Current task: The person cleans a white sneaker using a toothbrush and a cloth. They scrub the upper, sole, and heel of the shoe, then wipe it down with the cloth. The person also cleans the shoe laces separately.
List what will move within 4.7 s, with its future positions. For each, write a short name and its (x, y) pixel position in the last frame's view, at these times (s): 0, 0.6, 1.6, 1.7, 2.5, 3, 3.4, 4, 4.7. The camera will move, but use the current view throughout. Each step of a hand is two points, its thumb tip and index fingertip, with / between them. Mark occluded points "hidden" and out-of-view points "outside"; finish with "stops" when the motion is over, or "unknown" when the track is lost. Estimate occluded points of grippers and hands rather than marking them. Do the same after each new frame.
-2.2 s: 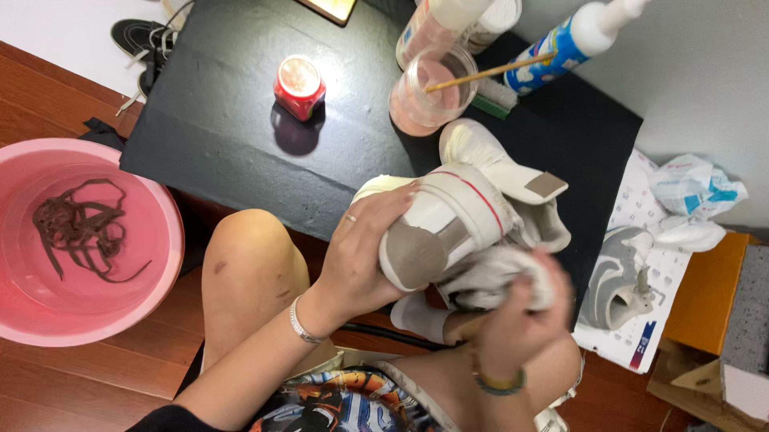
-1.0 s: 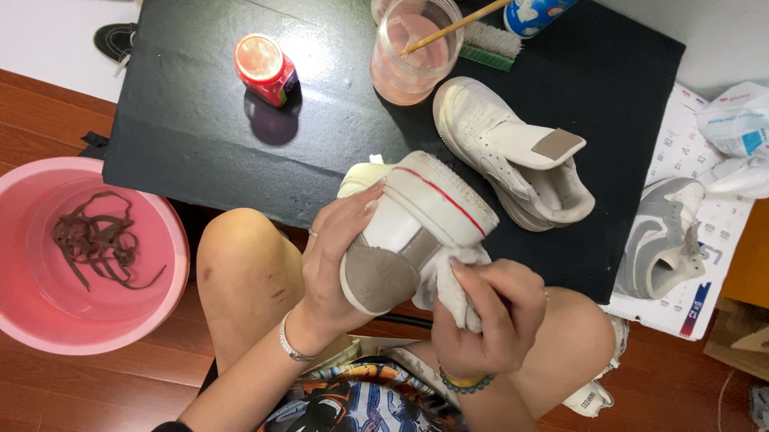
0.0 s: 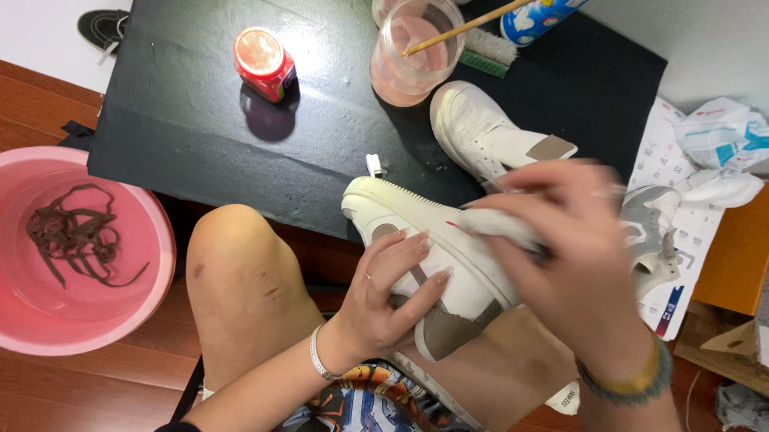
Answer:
white sneaker with brown swoosh: (430, 264) (418, 260) (379, 234) (383, 247) (366, 193) (354, 225) (376, 201) (367, 204) (368, 205)
off-white cleaning cloth: (499, 228) (483, 223) (448, 238) (432, 203) (679, 274) (561, 285) (472, 246) (443, 238) (402, 216)
left hand: (435, 292)/(443, 273) (432, 310)/(413, 264) (417, 270)/(377, 184) (413, 266)/(341, 170) (371, 240)/(269, 134) (334, 199)/(309, 172) (363, 206)/(300, 152) (391, 200)/(370, 206) (375, 218)/(374, 220)
right hand: (486, 239)/(488, 217) (510, 304)/(495, 254) (408, 349)/(394, 326) (440, 338)/(424, 320) (739, 315)/(717, 292) (631, 290)/(624, 275) (504, 245)/(490, 231) (443, 232)/(442, 221) (421, 227)/(399, 219)

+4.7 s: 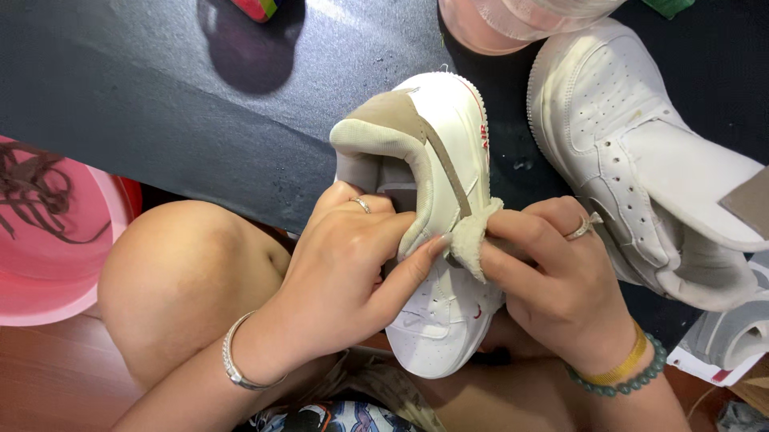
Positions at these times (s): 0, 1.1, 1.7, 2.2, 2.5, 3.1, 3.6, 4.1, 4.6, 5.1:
white sneaker with brown swoosh: (427, 222) (422, 216) (302, 154) (363, 179) (446, 301) outside (735, 224) (704, 256) stops
white sneaker with brown swoosh: (649, 168) (649, 168) (649, 168) (649, 168) (654, 204) (579, 172) (550, 191) (625, 217) (430, 186) (409, 179)
off-white cleaning cloth: (475, 238) (540, 243) (678, 364) (723, 307) (666, 282) hidden hidden (508, 292) (717, 237) (618, 122)
left hand: (439, 249)/(434, 249) (418, 248)/(416, 249) (352, 194)/(311, 215) (415, 191)/(371, 212) (554, 363)/(467, 404) outside outside (519, 232)/(504, 211) (360, 201)/(371, 186) (313, 185)/(307, 151)
right hand: (502, 258)/(473, 246) (562, 248)/(543, 211) outside/(696, 321) outside (703, 251)/(725, 241) (536, 244)/(529, 236) (547, 244)/(534, 238) (563, 269)/(566, 285) outside (519, 212)/(543, 200)

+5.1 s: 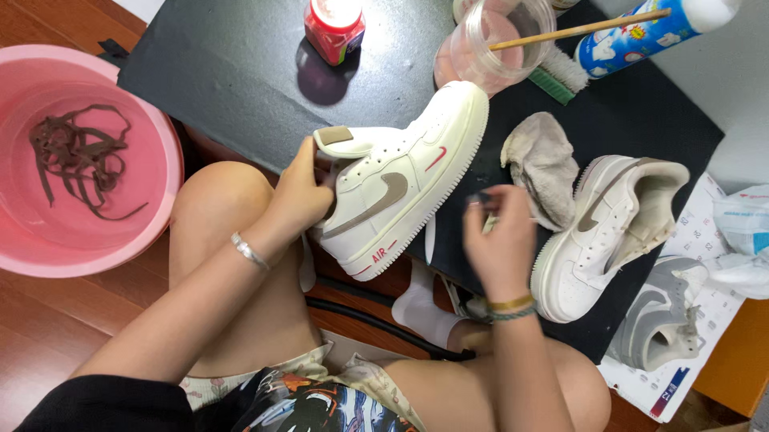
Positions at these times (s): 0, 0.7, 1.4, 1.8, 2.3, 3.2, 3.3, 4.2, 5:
white sneaker with brown swoosh: (402, 180) (419, 199) (409, 175) (410, 176) (426, 180) (431, 182) (427, 181) (419, 171) (414, 163)
white and teal toothbrush: (430, 238) (489, 219) (605, 64) (543, 9) outside (597, 96) (581, 113) (451, 207) (449, 185)
left hand: (333, 172)/(333, 148) (371, 231)/(370, 207) (359, 170)/(356, 195) (386, 195)/(382, 187) (392, 204)/(409, 194) (397, 186)/(412, 179) (398, 174)/(412, 169) (398, 140)/(409, 143) (353, 61)/(360, 52)
right hand: (481, 206)/(497, 199) (485, 220)/(497, 215) (620, 109)/(640, 76) (573, 24)/(571, 14) (598, 44)/(578, 33) (618, 148)/(638, 109) (596, 163)/(614, 120) (457, 245)/(460, 211) (469, 237)/(465, 191)

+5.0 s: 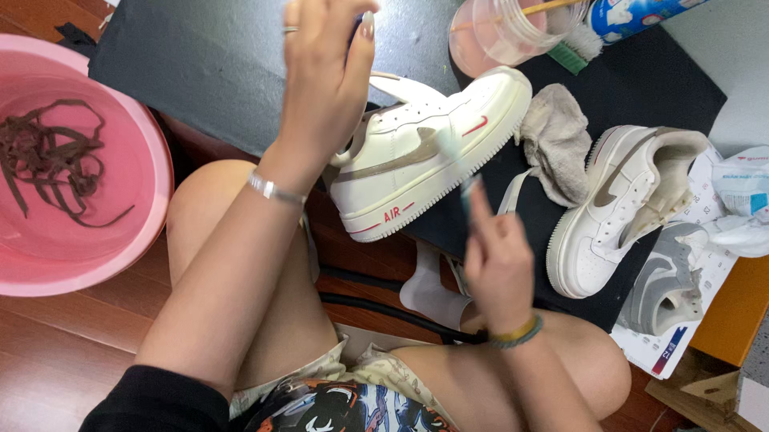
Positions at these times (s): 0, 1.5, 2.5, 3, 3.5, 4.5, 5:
white sneaker with brown swoosh: (423, 154) (441, 168) (437, 156) (439, 162) (442, 165) stops
white and teal toothbrush: (463, 178) (526, 154) (419, 232) (446, 211) (477, 173) (440, 223) (419, 259)
left hand: (362, 46)/(367, 35) (391, 106)/(411, 66) (383, 96)/(415, 76) (388, 81)/(415, 98) (359, 39)/(390, 53) (409, 109)/(409, 59) (401, 114)/(412, 68)
right hand: (481, 228)/(479, 182) (521, 222)/(528, 174) (448, 273)/(443, 230) (475, 244)/(463, 207) (493, 241)/(491, 195) (467, 274)/(460, 234) (445, 293)/(439, 258)

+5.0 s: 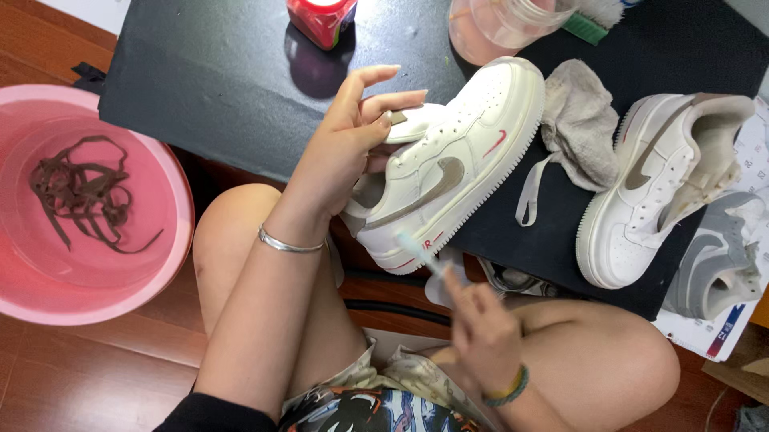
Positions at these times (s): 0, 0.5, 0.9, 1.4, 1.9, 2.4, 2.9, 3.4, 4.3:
white sneaker with brown swoosh: (445, 168) (434, 165) (431, 169) (430, 167) (428, 164) (429, 164) (437, 175) (450, 172) (453, 179)
white and teal toothbrush: (430, 264) (505, 198) (470, 239) (484, 225) (426, 262) (540, 117) (533, 165) (502, 220) (458, 224)
left hand: (391, 123)/(398, 72) (375, 120)/(383, 71) (370, 126)/(388, 73) (371, 121)/(391, 77) (376, 106)/(391, 81) (374, 112)/(383, 53) (398, 142)/(424, 52) (413, 171)/(447, 62) (405, 141)/(428, 60)
right hand: (460, 297)/(450, 263) (512, 247)/(512, 211) (499, 271)/(489, 235) (513, 270)/(501, 228) (460, 303)/(445, 267) (557, 189)/(550, 134) (534, 225)/(529, 177) (506, 268)/(506, 230) (485, 272)/(473, 229)

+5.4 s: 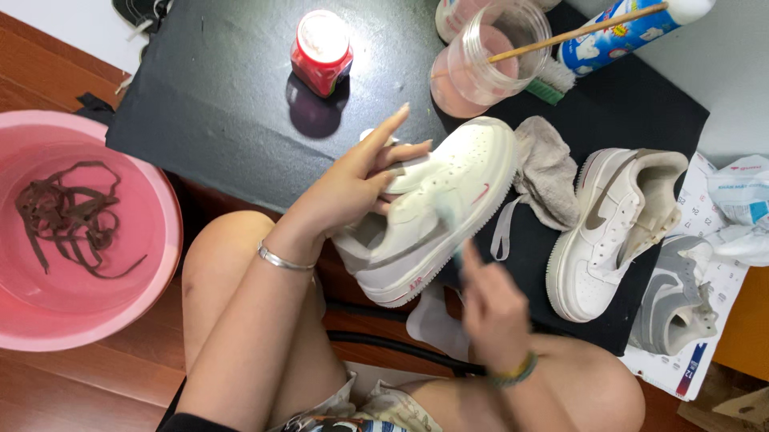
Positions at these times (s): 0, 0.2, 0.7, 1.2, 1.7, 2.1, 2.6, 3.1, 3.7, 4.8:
off-white cleaning cloth: (546, 172) (546, 172) (546, 172) (546, 172) (546, 172) (546, 172) (553, 157) (587, 149) (469, 189) (469, 178)
white and teal toothbrush: (457, 236) (450, 237) (406, 286) (441, 244) (514, 232) (503, 245) (516, 236) stops
left hand: (388, 175)/(402, 106) (373, 158)/(382, 97) (376, 158)/(385, 92) (380, 156)/(393, 89) (377, 158)/(386, 93) (382, 164)/(391, 97) (389, 191)/(419, 102) (381, 180)/(369, 94) (373, 185)/(337, 105) (376, 202)/(368, 118)
right hand: (469, 282)/(459, 243) (459, 284)/(444, 251) (463, 292)/(433, 265) (473, 276)/(459, 241) (500, 277)/(504, 257) (479, 247)/(483, 248) (506, 203)/(525, 176) (593, 167)/(630, 137) (434, 230)/(420, 183) (471, 213)/(481, 167)

